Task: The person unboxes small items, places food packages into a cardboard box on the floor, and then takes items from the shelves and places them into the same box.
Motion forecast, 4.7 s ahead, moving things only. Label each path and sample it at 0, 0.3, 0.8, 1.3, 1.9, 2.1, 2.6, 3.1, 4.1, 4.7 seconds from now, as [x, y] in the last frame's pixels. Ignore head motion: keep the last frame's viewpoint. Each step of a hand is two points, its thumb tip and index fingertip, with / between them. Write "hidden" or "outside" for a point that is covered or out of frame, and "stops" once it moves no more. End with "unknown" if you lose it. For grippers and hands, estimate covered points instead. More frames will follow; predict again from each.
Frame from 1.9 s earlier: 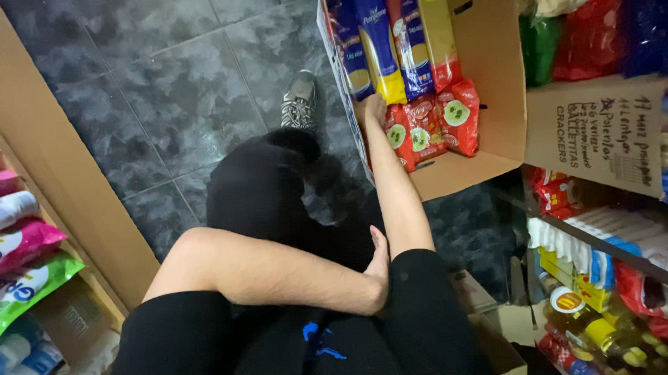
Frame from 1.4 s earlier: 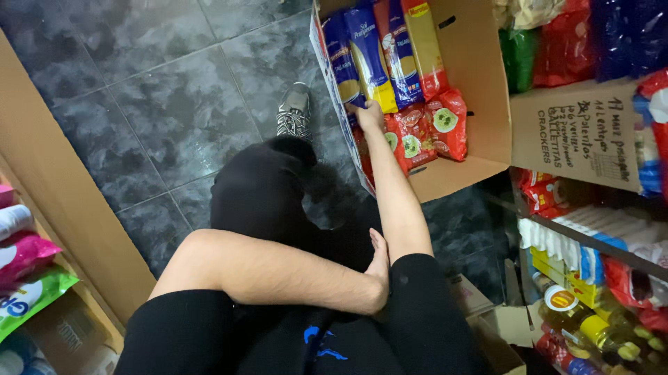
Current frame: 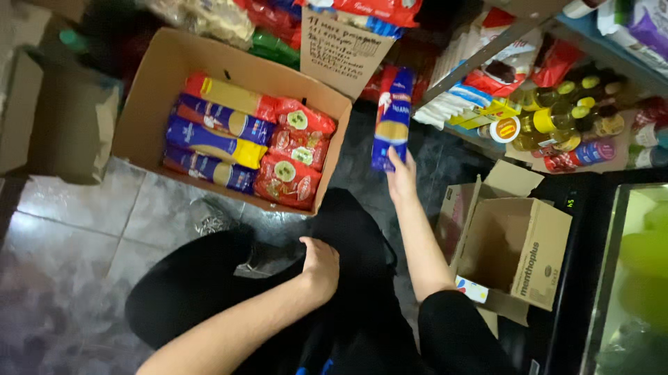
blue tallarin pasta packet: [392, 118] [393, 76] [385, 82] [378, 83] [385, 85] stops
blue tallarin pasta packet: [224, 120] [224, 120] [224, 120] [224, 120] [224, 120] [224, 118] [234, 125] [246, 136] [405, 113] [410, 78]
left hand: [324, 269]/[326, 250] [330, 272]/[326, 249] [334, 268]/[326, 248] [332, 270]/[324, 249] [330, 274]/[330, 259] [341, 278]/[337, 257] [333, 275]/[334, 252] [342, 286]/[334, 256] [323, 274]/[329, 250] [334, 289]/[329, 251]
right hand: [388, 143]/[393, 137] [390, 80]/[391, 76] [385, 72]/[400, 69] [375, 80]/[377, 74] [252, 149]/[250, 138] [251, 137]/[254, 127] [250, 139]/[260, 125] [254, 156]/[255, 146] [390, 132]/[402, 125] [402, 78]/[418, 73]

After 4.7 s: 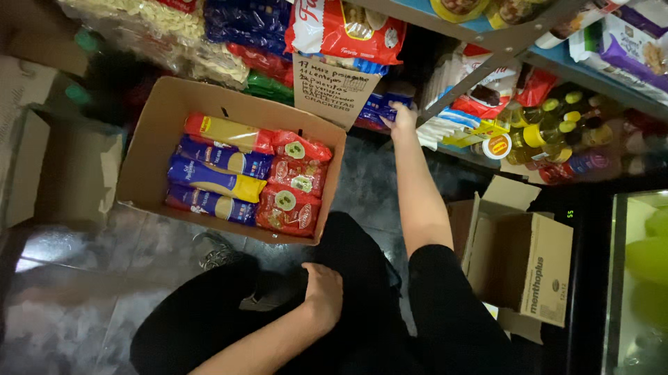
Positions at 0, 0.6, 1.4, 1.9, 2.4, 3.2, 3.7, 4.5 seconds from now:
blue and yellow pasta packet: [215, 180] [215, 180] [215, 180] [215, 180] [215, 180] [224, 183] [272, 188] [391, 136]
left hand: [339, 312]/[332, 273] [333, 283]/[324, 271] [338, 284]/[331, 269] [339, 295]/[333, 270] [345, 310]/[337, 288] [343, 299]/[340, 282] [333, 289]/[330, 275] [332, 290]/[330, 271]
right hand: [391, 102]/[406, 96] [397, 111]/[404, 112] [390, 116]/[400, 109] [386, 131]/[388, 123] [256, 189]/[255, 177] [245, 207]/[246, 200] [284, 211]/[285, 202] [378, 155]/[388, 147]

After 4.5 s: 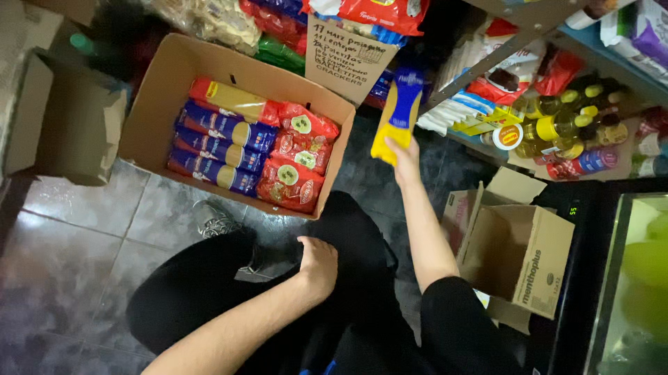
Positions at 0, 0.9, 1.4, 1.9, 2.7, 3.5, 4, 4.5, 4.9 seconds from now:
blue and yellow pasta packet: [399, 116] [394, 81] [386, 85] stops
blue tallarin pasta packet: [228, 127] [228, 127] [228, 127] [228, 127] [224, 126] [279, 167] [384, 158] [415, 94] [413, 93]
right hand: [384, 135]/[394, 128] [384, 72]/[408, 65] [346, 119]/[347, 120] [255, 148]/[254, 137] [252, 149]/[259, 133] [303, 200]/[306, 188] [363, 198]/[375, 187] [408, 98]/[411, 98] [422, 103]/[417, 104]

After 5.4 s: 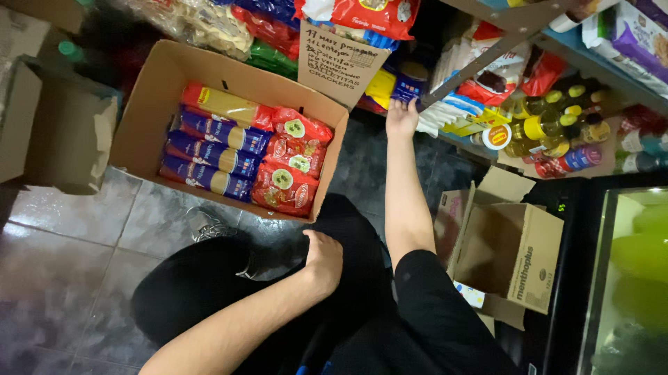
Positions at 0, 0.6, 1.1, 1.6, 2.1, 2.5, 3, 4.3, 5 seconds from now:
blue tallarin pasta packet: [409, 84] [407, 86] [404, 75] [402, 99] [400, 100] [415, 73] [410, 86] stops
red and clear spaghetti packet: [228, 106] [228, 106] [228, 106] [228, 106] [228, 106] [228, 106] [228, 106] [235, 125] [350, 178]
left hand: [330, 260]/[330, 243] [326, 271]/[330, 245] [331, 263]/[327, 242] [332, 273]/[325, 248] [329, 264]/[326, 251] [329, 262]/[322, 246] [335, 265]/[327, 246] [339, 250]/[326, 237] [332, 255]/[330, 243]
right hand: [418, 91]/[412, 93] [406, 84]/[421, 89] [399, 88]/[409, 68] [402, 74]/[427, 60] [400, 75]/[421, 54] [393, 80]/[400, 73] [294, 124]/[299, 126] [242, 150]/[245, 145] [339, 208]/[351, 185]

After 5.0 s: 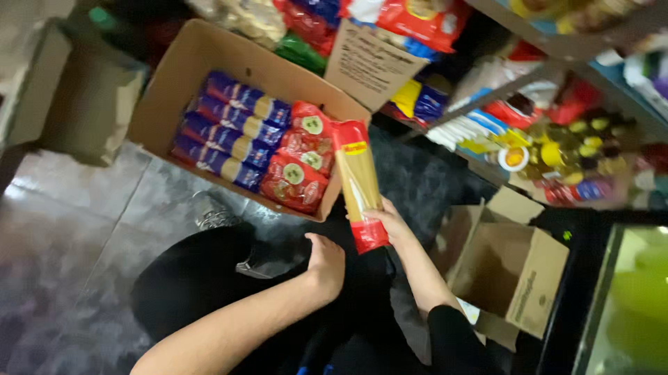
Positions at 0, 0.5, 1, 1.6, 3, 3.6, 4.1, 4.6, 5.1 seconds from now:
red and clear spaghetti packet: [359, 185] [429, 119] [437, 101] [451, 107] hidden [457, 101] stops
left hand: [332, 259]/[331, 247] [330, 265]/[334, 248] [337, 252]/[329, 240] [343, 258]/[339, 235] [344, 263]/[339, 241] [336, 264]/[340, 244] [339, 263]/[335, 244] stops
right hand: [345, 214]/[358, 192] [418, 137]/[426, 134] [450, 78]/[475, 60] [461, 75]/[477, 61] [445, 93]/[443, 92] [431, 100]/[432, 104] [422, 84]/[434, 71] [418, 92]/[420, 96] [425, 93]/[428, 87]

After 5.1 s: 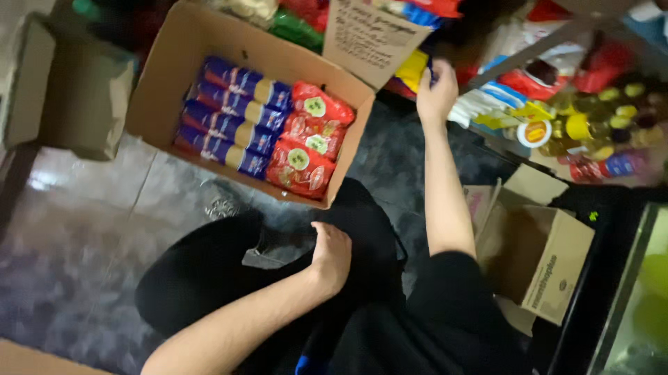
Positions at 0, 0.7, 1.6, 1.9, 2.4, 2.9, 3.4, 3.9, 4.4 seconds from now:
blue spaghetti packet: [230, 128] [230, 128] [251, 139] [297, 157] [411, 150] [424, 73] [421, 66] [424, 75] [424, 75]
left hand: [341, 247]/[337, 232] [350, 262]/[342, 241] [340, 257]/[335, 242] [337, 249]/[330, 235] [342, 248]/[342, 233] [346, 248]/[343, 235] [345, 255]/[341, 233] [338, 249]/[333, 237] [354, 257]/[341, 237]
right hand: [429, 70]/[433, 63] [258, 140]/[259, 127] [261, 156]/[275, 139] [312, 183]/[317, 172] [399, 184]/[410, 175] [428, 60]/[434, 57] [422, 55]/[440, 53] [317, 121]/[321, 124] [266, 111]/[272, 94]

